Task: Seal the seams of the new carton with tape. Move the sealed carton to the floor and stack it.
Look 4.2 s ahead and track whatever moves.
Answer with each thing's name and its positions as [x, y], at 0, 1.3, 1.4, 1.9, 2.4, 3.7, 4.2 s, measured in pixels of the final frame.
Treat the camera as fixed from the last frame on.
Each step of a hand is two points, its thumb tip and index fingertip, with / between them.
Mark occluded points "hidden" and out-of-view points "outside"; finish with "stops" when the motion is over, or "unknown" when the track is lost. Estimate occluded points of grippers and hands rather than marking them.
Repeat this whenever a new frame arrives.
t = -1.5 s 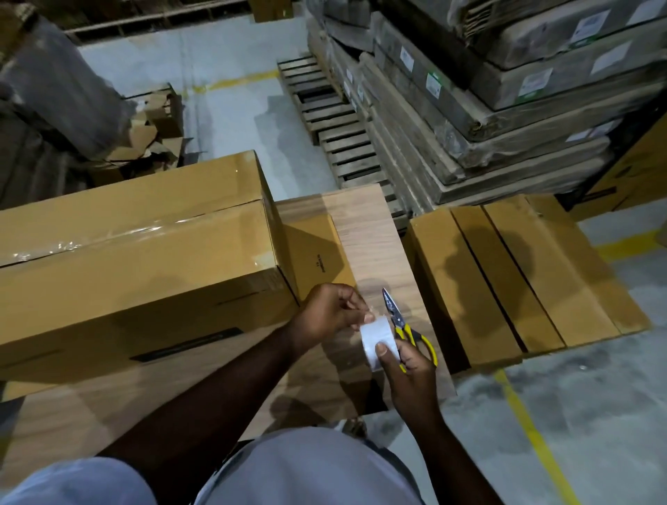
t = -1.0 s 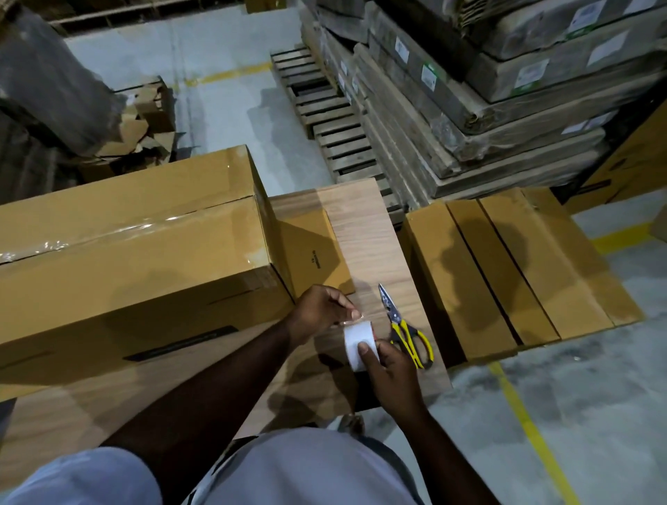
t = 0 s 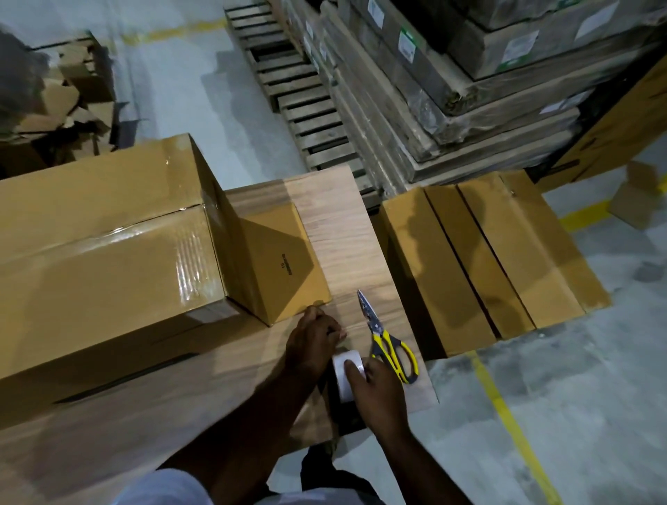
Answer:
roll of clear tape: [349, 375] [348, 359] stops
brown Crompton cardboard carton: [109, 269] [109, 269] [109, 269] [109, 269] [168, 251] [157, 258] [124, 216]
left hand: [343, 334]/[339, 333] [319, 332]/[326, 325] [315, 340]/[325, 333] outside outside outside outside
right hand: [348, 363]/[361, 383] [349, 369]/[359, 340] [335, 365]/[339, 334] outside outside [124, 216]/[179, 179] [126, 140]/[156, 168]

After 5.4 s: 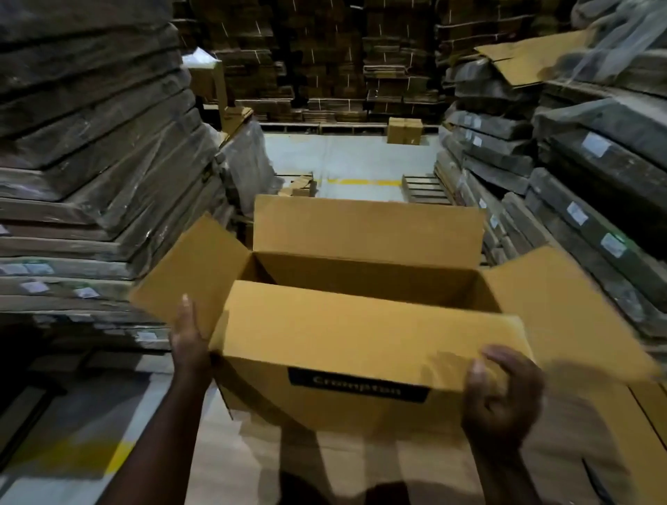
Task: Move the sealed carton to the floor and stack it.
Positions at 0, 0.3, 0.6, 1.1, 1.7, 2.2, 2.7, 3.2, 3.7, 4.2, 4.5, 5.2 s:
brown Crompton cardboard carton: [370, 323] [366, 330] [367, 333] [369, 343] [369, 324] [380, 326] [375, 333] [372, 321] [357, 324] [357, 330] [365, 333] [384, 341]
left hand: [185, 300]/[192, 306] [196, 294]/[205, 296] [187, 244]/[211, 260] [268, 254]/[260, 197] [275, 216]/[248, 214] [302, 237]/[292, 250] [308, 298]/[291, 259] [312, 270]/[288, 213] [301, 249]/[289, 195] [317, 270]/[307, 256] [336, 290]/[317, 266] [391, 298]/[351, 275]
right hand: [483, 358]/[489, 350] [359, 327]/[385, 301] [370, 351]/[395, 343] [377, 383]/[393, 382] [377, 399]/[388, 392] [368, 378]/[378, 369] [496, 335]/[537, 298] [542, 291]/[554, 283] [377, 385]/[373, 361] [391, 309]/[404, 294] [406, 351]/[405, 337] [424, 349]/[451, 368]

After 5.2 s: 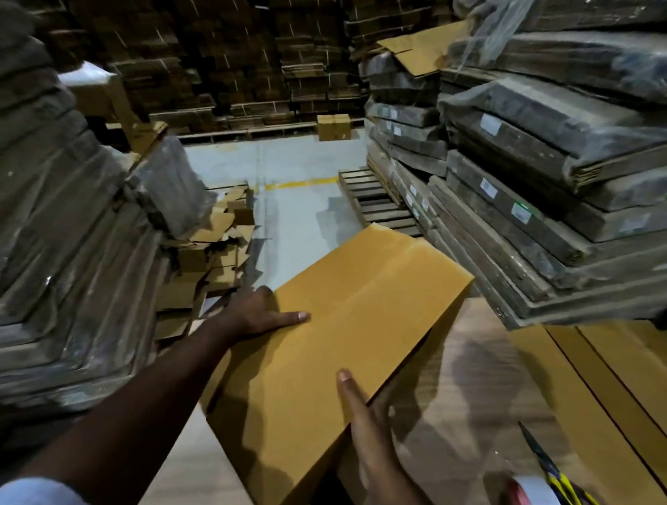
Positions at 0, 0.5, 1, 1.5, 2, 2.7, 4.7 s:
brown Crompton cardboard carton: [328, 349] [331, 387] [396, 427] outside outside outside outside
left hand: [308, 315]/[272, 295] [290, 364]/[267, 354] [332, 422]/[315, 404] outside outside outside outside
right hand: [347, 361]/[384, 369] [374, 375]/[387, 350] [470, 439]/[479, 396] outside outside outside outside

